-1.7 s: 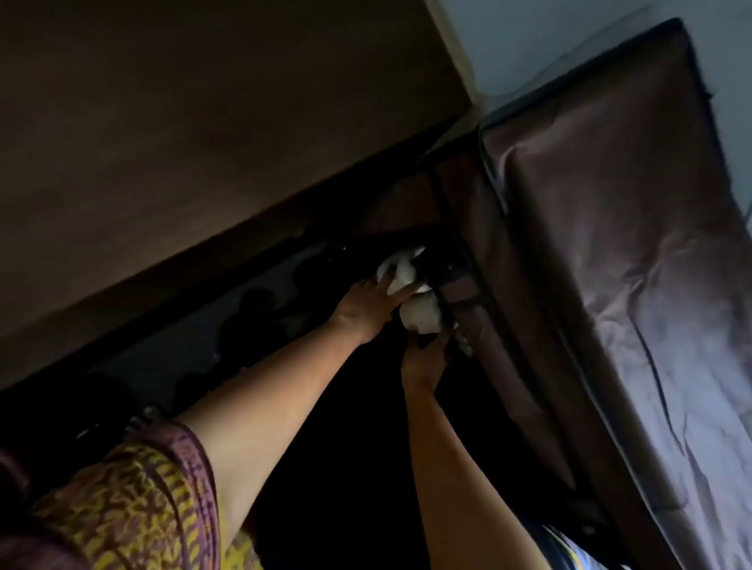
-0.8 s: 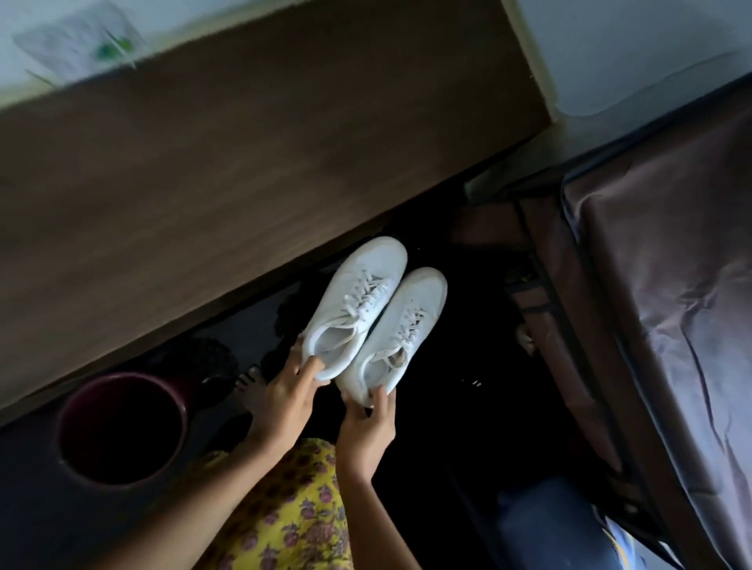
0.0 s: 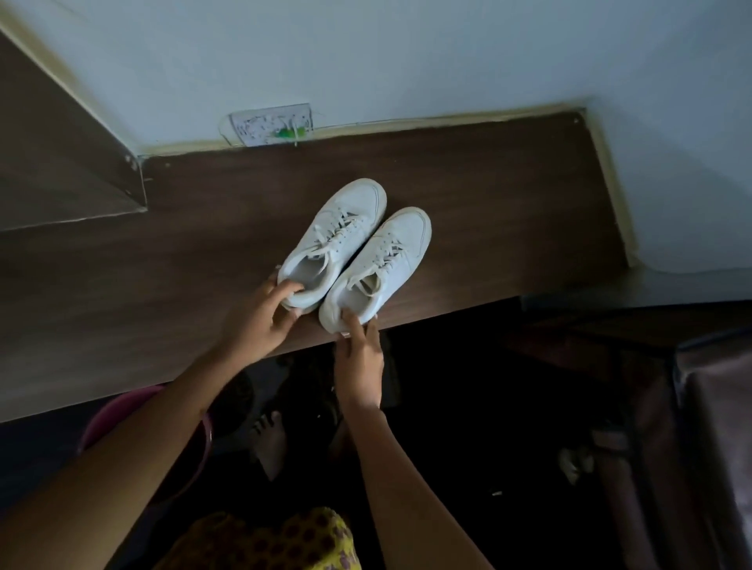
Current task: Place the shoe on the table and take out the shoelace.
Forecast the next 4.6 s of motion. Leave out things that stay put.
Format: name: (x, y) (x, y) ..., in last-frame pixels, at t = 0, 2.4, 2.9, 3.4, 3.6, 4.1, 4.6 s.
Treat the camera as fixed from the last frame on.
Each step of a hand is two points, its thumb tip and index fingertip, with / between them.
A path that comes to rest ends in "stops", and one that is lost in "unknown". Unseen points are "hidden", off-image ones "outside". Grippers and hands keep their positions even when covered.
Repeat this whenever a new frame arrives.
white sneaker: (334, 241) (282, 278) (282, 278) (282, 278) (282, 278) (287, 226) (293, 248)
white sneaker: (380, 267) (341, 231) (341, 231) (341, 231) (341, 231) (341, 231) (344, 255)
small clear plastic box of laces: hidden hidden hidden (473, 381) (442, 296) (430, 241) (427, 247)
white shoelace: (385, 257) hidden hidden (339, 221) (339, 221) (339, 221) (344, 243)
left hand: (301, 316)/(304, 291) (383, 393)/(386, 374) (399, 413)/(401, 401) (392, 364)/(403, 352) (359, 314)/(367, 300) (339, 294)/(314, 263) (323, 315)/(284, 274)

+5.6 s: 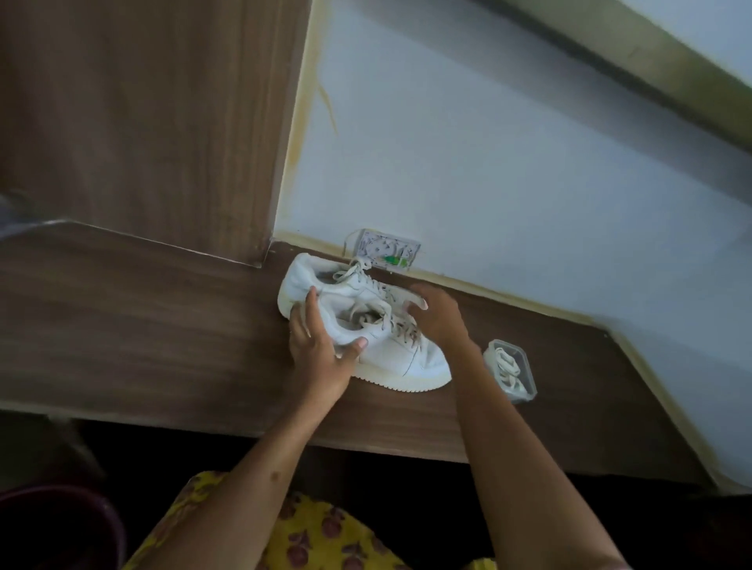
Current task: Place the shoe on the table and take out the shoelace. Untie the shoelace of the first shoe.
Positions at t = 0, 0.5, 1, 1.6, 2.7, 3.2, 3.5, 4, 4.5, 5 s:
white sneaker: (348, 284) (393, 291) (420, 308) (455, 356) stops
white sneaker: (382, 342) (370, 355) (372, 362) (375, 364) (371, 363) (371, 366) (367, 366) stops
white shoelace: (389, 323) (373, 339) (379, 345) (379, 346) (381, 341) (375, 352) (372, 345) (371, 349) (373, 348) (365, 342)
left hand: (366, 340)/(316, 289) (369, 311)/(362, 284) (378, 315)/(381, 302) (373, 320)/(378, 317) (379, 310)/(385, 309) (379, 320)/(381, 321) (378, 309)/(384, 316) (387, 312)/(389, 320) (388, 310)/(381, 301) (319, 286)/(311, 279)
right hand: (404, 304)/(409, 287) (392, 339)/(412, 325) (405, 343)/(433, 345) (407, 330)/(396, 307) (436, 319)/(440, 304) (391, 332)/(404, 328) (384, 338)/(397, 343) (383, 334)/(392, 348) (389, 338)/(401, 338) (390, 339)/(410, 320)

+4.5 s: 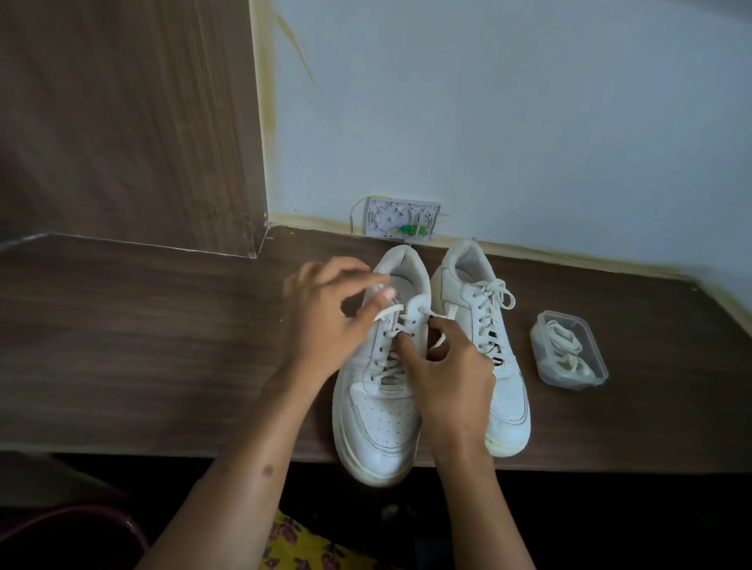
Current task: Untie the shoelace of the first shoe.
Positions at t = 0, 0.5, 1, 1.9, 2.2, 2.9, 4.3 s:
white shoelace: (389, 338) (383, 331) (387, 342) (388, 349) stops
left hand: (394, 292)/(388, 281) (311, 271)/(302, 264) (390, 284)/(382, 284) (396, 316)/(404, 279) (399, 344)/(389, 298) (400, 338)/(389, 292) (400, 343)/(390, 291)
right hand: (401, 328)/(417, 325) (402, 329)/(426, 301) (400, 329)/(424, 301) (393, 328)/(398, 290) (392, 313)/(382, 305) (395, 307)/(392, 300) (398, 316)/(387, 308)

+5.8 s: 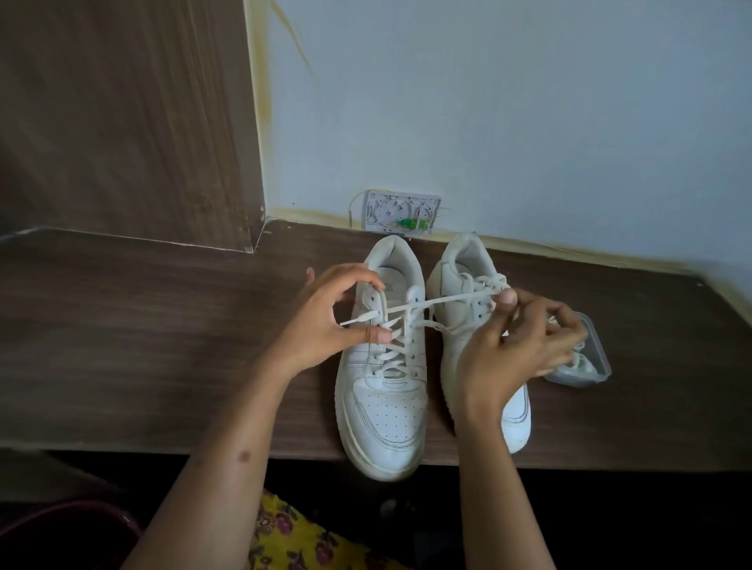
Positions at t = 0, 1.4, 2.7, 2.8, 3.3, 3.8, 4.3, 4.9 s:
white sneaker: (384, 358) (381, 354) (379, 353) (379, 354) (379, 351) (389, 342) (381, 334) (382, 335)
white shoelace: (396, 327) (388, 328) (388, 333) (387, 334) (374, 336) (411, 313) (383, 321) (386, 325)
left hand: (399, 335)/(388, 286) (371, 291)/(373, 289) (396, 293)/(389, 278) (399, 302)/(388, 297) (292, 277)/(284, 266) (405, 308)/(404, 303) (351, 280)/(369, 297) (393, 303)/(381, 300)
right hand: (509, 296)/(501, 298) (407, 329)/(418, 368) (398, 329)/(414, 342) (398, 329)/(414, 340) (400, 328)/(417, 341) (408, 317)/(420, 315) (405, 320)/(415, 327) (390, 336)/(419, 310)

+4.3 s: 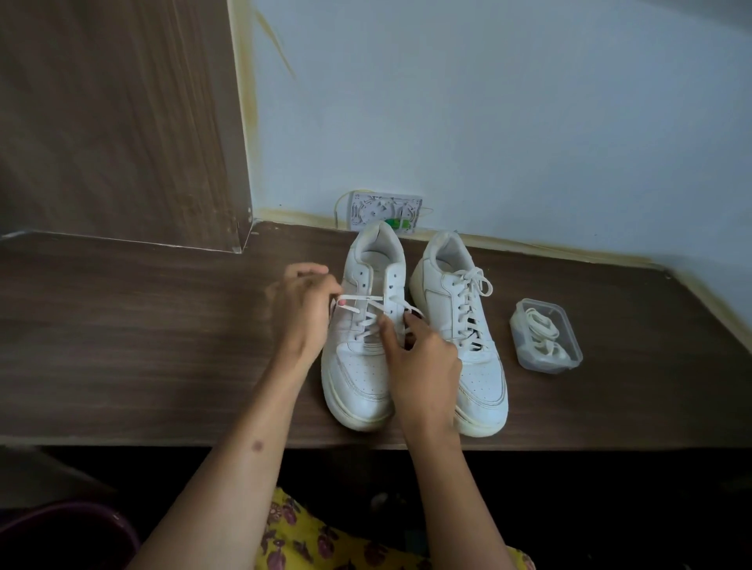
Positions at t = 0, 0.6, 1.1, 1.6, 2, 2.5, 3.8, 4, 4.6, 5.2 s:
left hand: (335, 275)/(353, 291) (376, 296)/(365, 295) (301, 275)/(292, 281) (375, 300)/(375, 295) (277, 254)/(275, 252) (372, 294)/(364, 289) (309, 262)/(311, 258) (310, 274)/(319, 237) (379, 328)/(373, 273) (384, 324)/(368, 275)
right hand: (388, 312)/(398, 320) (374, 327)/(402, 303) (378, 328)/(401, 307) (376, 329)/(401, 307) (379, 328)/(403, 306) (379, 329)/(401, 305) (379, 328)/(405, 307) (378, 326)/(401, 309) (377, 308)/(370, 289) (414, 290)/(410, 279)

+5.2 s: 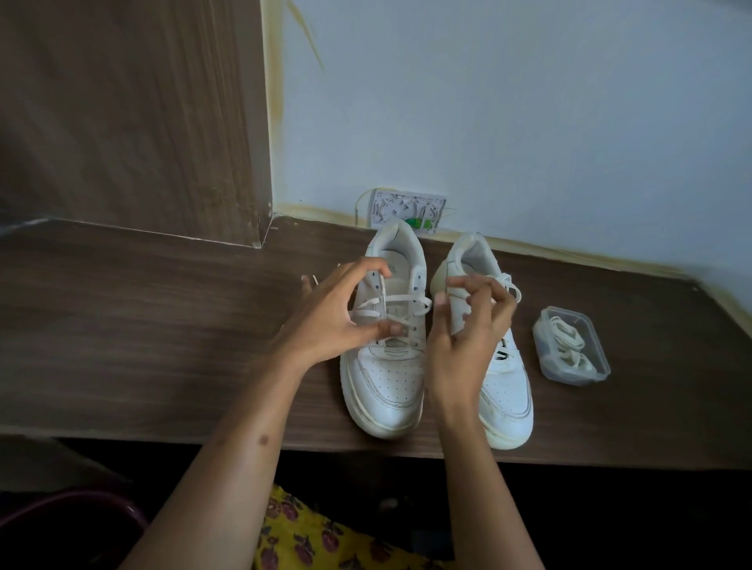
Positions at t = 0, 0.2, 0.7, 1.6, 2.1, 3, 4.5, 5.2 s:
white shoelace: (397, 309) (387, 310) (401, 307) (413, 321) (411, 323) (404, 319) (403, 324) (422, 326)
left hand: (411, 329)/(394, 277) (409, 328)/(392, 275) (406, 337)/(395, 278) (415, 336)/(398, 277) (407, 342)/(402, 275) (413, 355)/(403, 273) (408, 356)/(405, 271) (406, 354)/(405, 272)
right hand: (441, 295)/(438, 284) (405, 291)/(399, 282) (500, 295)/(492, 294) (528, 292)/(518, 290) (512, 319)/(529, 273) (423, 314)/(422, 288) (411, 296)/(408, 286) (513, 297)/(517, 296)

